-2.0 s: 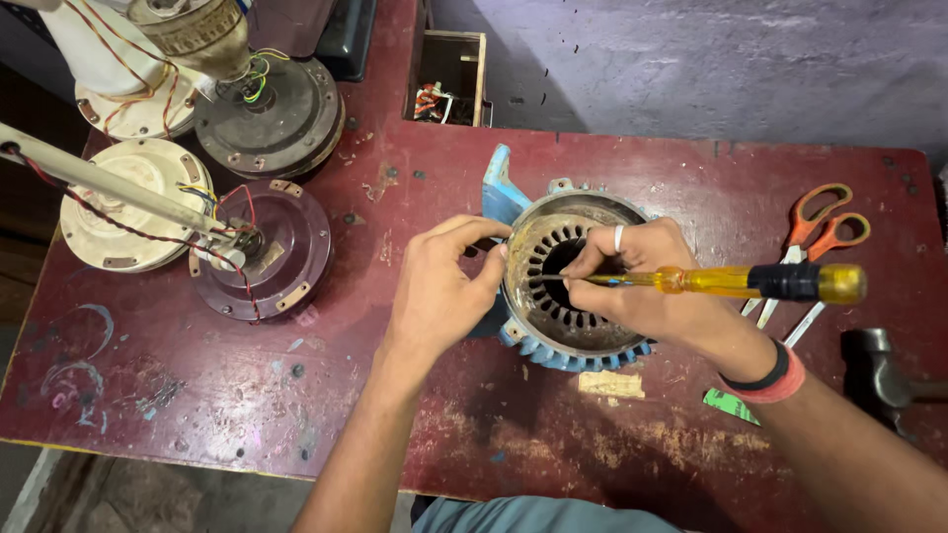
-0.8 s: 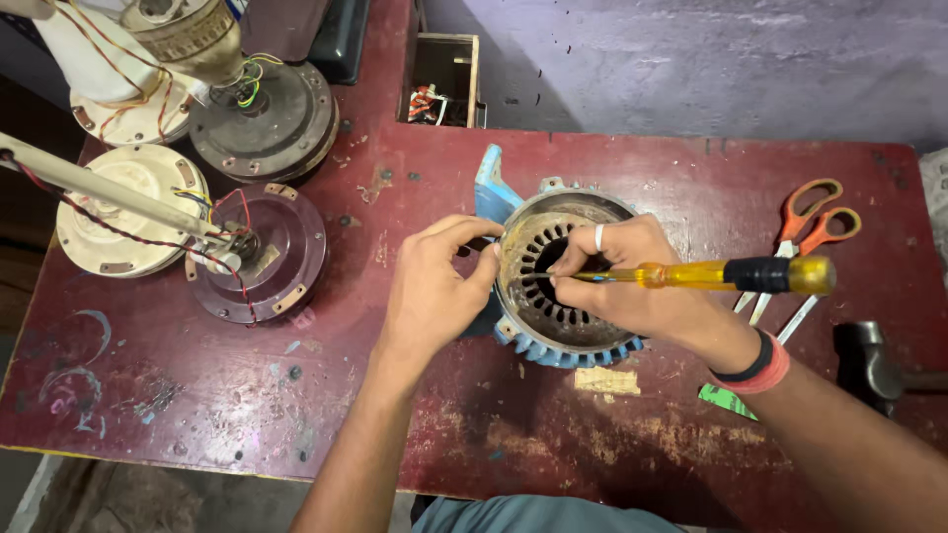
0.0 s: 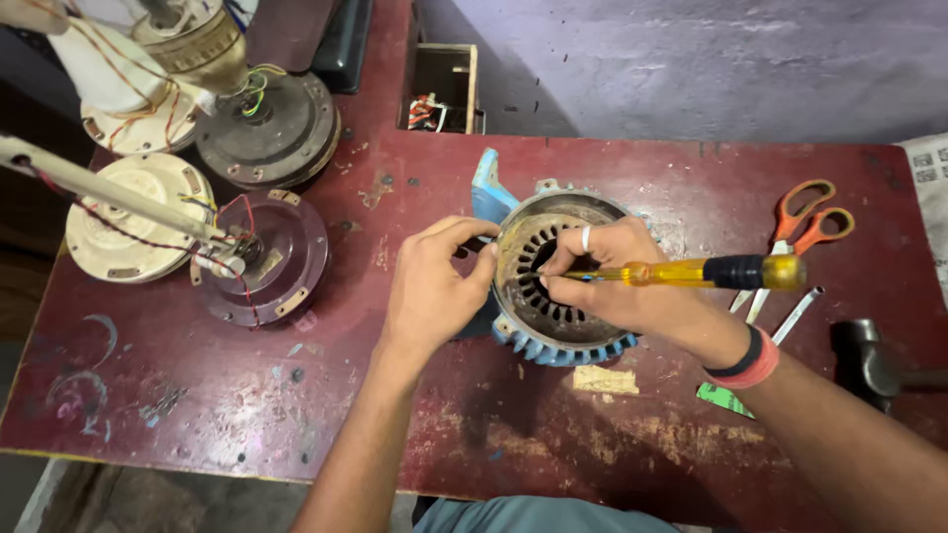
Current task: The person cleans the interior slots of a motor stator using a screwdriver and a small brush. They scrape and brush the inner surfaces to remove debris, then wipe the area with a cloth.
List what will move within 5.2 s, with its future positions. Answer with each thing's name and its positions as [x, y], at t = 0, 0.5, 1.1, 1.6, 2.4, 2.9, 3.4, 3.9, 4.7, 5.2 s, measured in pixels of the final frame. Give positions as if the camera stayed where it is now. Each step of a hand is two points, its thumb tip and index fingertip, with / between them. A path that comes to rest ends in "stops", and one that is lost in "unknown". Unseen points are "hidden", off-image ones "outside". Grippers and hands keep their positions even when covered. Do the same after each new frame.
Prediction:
yellow-handled screwdriver: [674, 272] [688, 293] [670, 295] [639, 313] [654, 311] [743, 320] [928, 448] [850, 468] [691, 412] [680, 379]
left hand: [493, 248]/[495, 230] [498, 246]/[500, 227] [494, 249]/[496, 231] [495, 248]/[499, 229] [493, 250]/[497, 232] [489, 248]/[492, 228] [425, 285]/[417, 248] [516, 291]/[508, 245] [469, 233]/[488, 213] [465, 238]/[483, 214]
right hand: [550, 282]/[555, 276] [563, 282]/[565, 278] [553, 291]/[554, 282] [540, 292]/[545, 282] [543, 296]/[548, 286] [590, 231]/[597, 236] [845, 327]/[839, 335] [790, 331]/[817, 342] [658, 310]/[636, 293] [660, 311]/[642, 303]

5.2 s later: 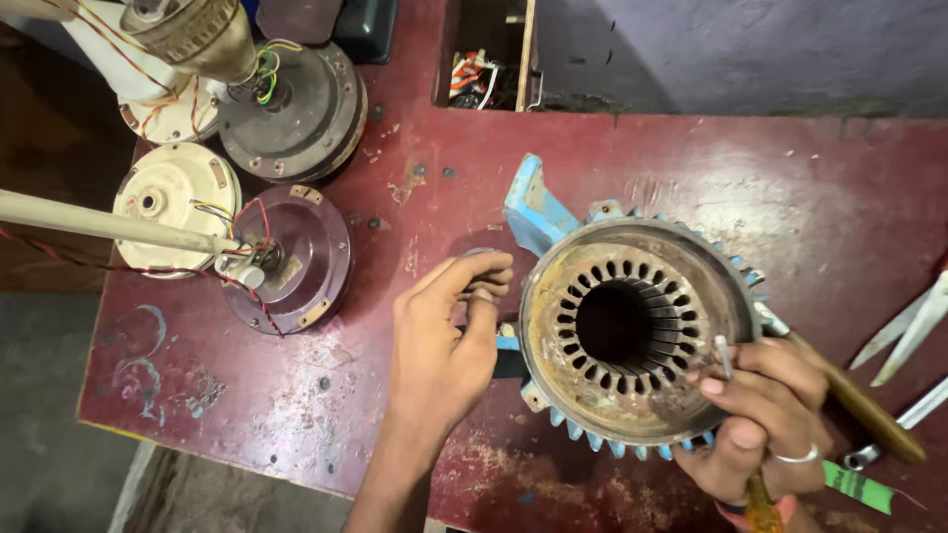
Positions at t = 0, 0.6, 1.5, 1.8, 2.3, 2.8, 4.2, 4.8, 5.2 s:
yellow-handled screwdriver: [761, 515] [741, 490] outside outside outside [832, 503] [759, 469] [778, 475] [785, 520]
left hand: [480, 289]/[503, 258] [502, 272]/[497, 276] [513, 339]/[512, 316] [638, 467]/[673, 440] [674, 376]/[674, 345] [611, 206]/[613, 185] stops
right hand: [739, 412]/[713, 383] [727, 403]/[701, 377] [775, 372]/[792, 371] [698, 432]/[706, 429] [814, 470]/[818, 442] [755, 435]/[767, 404] [707, 389]/[726, 394] [726, 395]/[741, 396] [720, 395]/[740, 398]

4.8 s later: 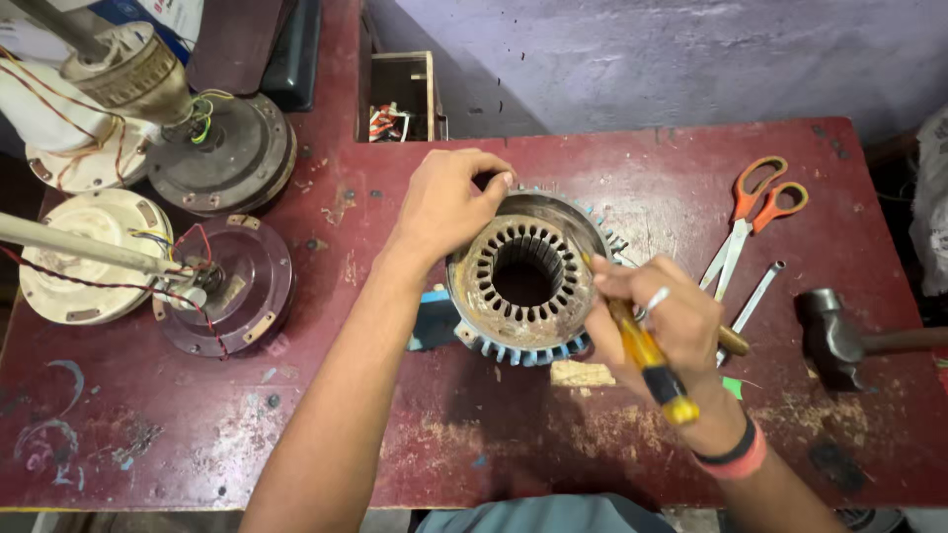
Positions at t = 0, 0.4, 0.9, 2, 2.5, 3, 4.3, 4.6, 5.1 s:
yellow-handled screwdriver: [640, 346] [649, 377] [656, 372] [661, 340] [690, 358] [673, 355] [642, 336] [636, 338] [657, 373]
left hand: [507, 181]/[510, 175] [507, 177]/[508, 170] [508, 179]/[509, 171] [511, 181]/[514, 174] [541, 269]/[567, 252] [499, 133]/[499, 151] [501, 178]/[505, 180] stops
right hand: [600, 299]/[607, 294] [596, 301]/[606, 295] [616, 321]/[622, 317] [616, 297]/[620, 282] [644, 309]/[644, 300] [623, 304]/[629, 293] [602, 294]/[606, 287] [599, 297]/[603, 290] [600, 303]/[608, 296]

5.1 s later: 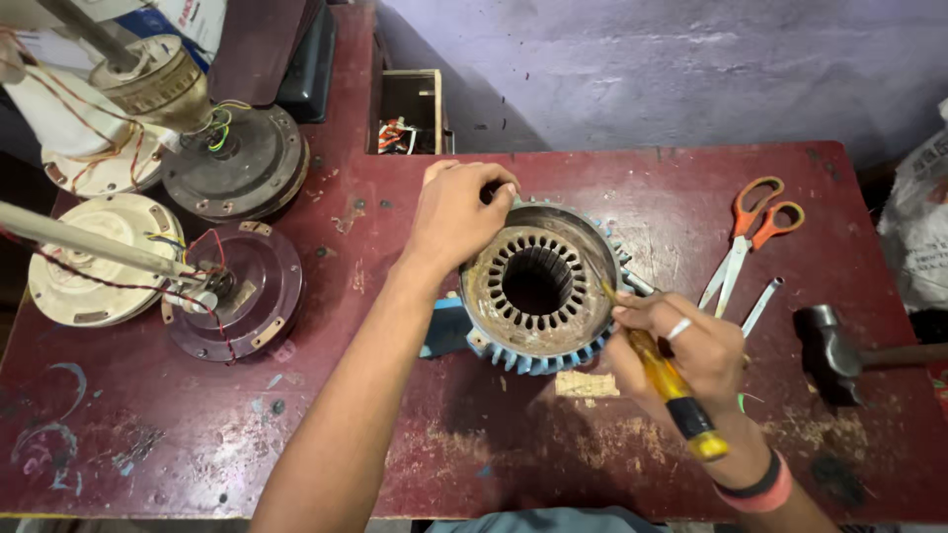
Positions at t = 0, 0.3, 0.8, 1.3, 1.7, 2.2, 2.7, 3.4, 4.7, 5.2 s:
yellow-handled screwdriver: [664, 378] [660, 370] [661, 354] [650, 338] [660, 337] [690, 353] [671, 358] [685, 361] [657, 371] [663, 350]
right hand: [608, 309]/[616, 303] [611, 316]/[622, 305] [608, 304]/[614, 297] [611, 299]/[616, 288] [617, 299]/[622, 290] [629, 293]/[630, 290] [627, 307]/[631, 302] [621, 304]/[628, 299] [607, 307]/[611, 308] [603, 306]/[614, 297]

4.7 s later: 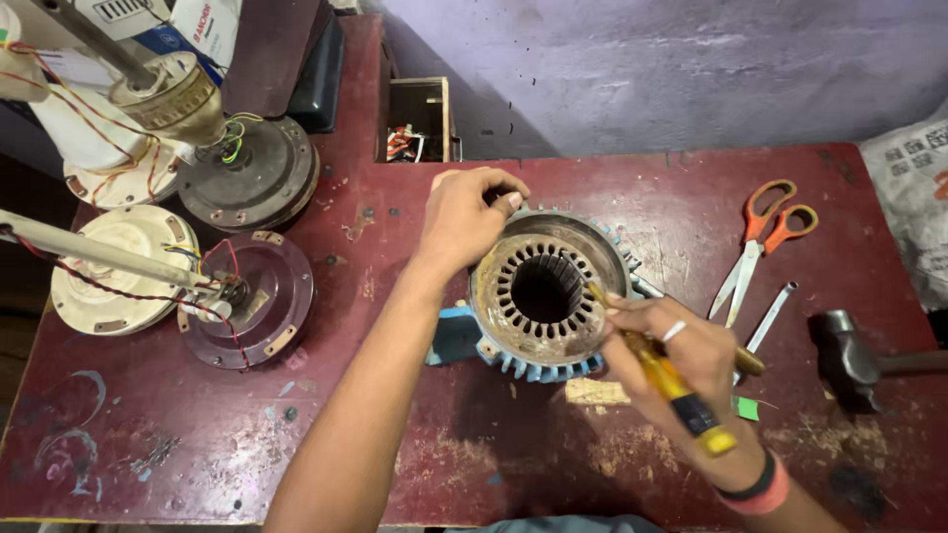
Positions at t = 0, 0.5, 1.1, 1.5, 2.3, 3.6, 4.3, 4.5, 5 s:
yellow-handled screwdriver: [664, 378] [669, 356] [642, 359] [568, 349] [657, 341] [694, 298] [672, 343] [666, 373] [639, 345]
right hand: [612, 313]/[617, 314] [608, 312]/[619, 303] [582, 304]/[595, 294] [546, 298]/[562, 291] [598, 292]/[616, 292] [622, 268]/[634, 266] [612, 298]/[630, 302] [605, 318]/[613, 307] [599, 319]/[612, 316]

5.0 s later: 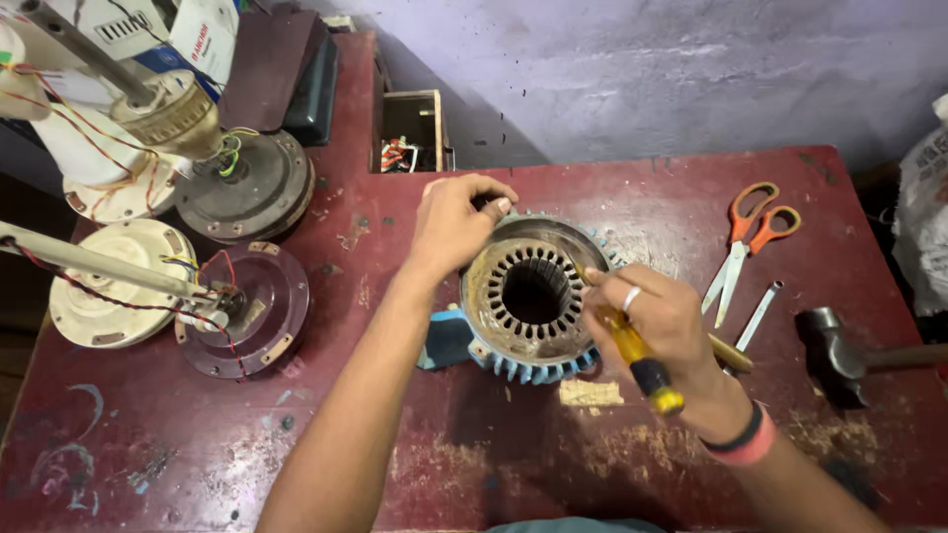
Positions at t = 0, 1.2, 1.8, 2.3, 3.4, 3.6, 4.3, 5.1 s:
yellow-handled screwdriver: [628, 343] [695, 390] [652, 365] [659, 399] [680, 374] [654, 333] [653, 336] [662, 375]
right hand: [589, 319]/[601, 315] [636, 340]/[645, 338] [603, 326]/[618, 320] [606, 333]/[620, 328] [613, 308]/[629, 314] [602, 300]/[615, 297] [601, 296]/[615, 298] [594, 306]/[605, 301]

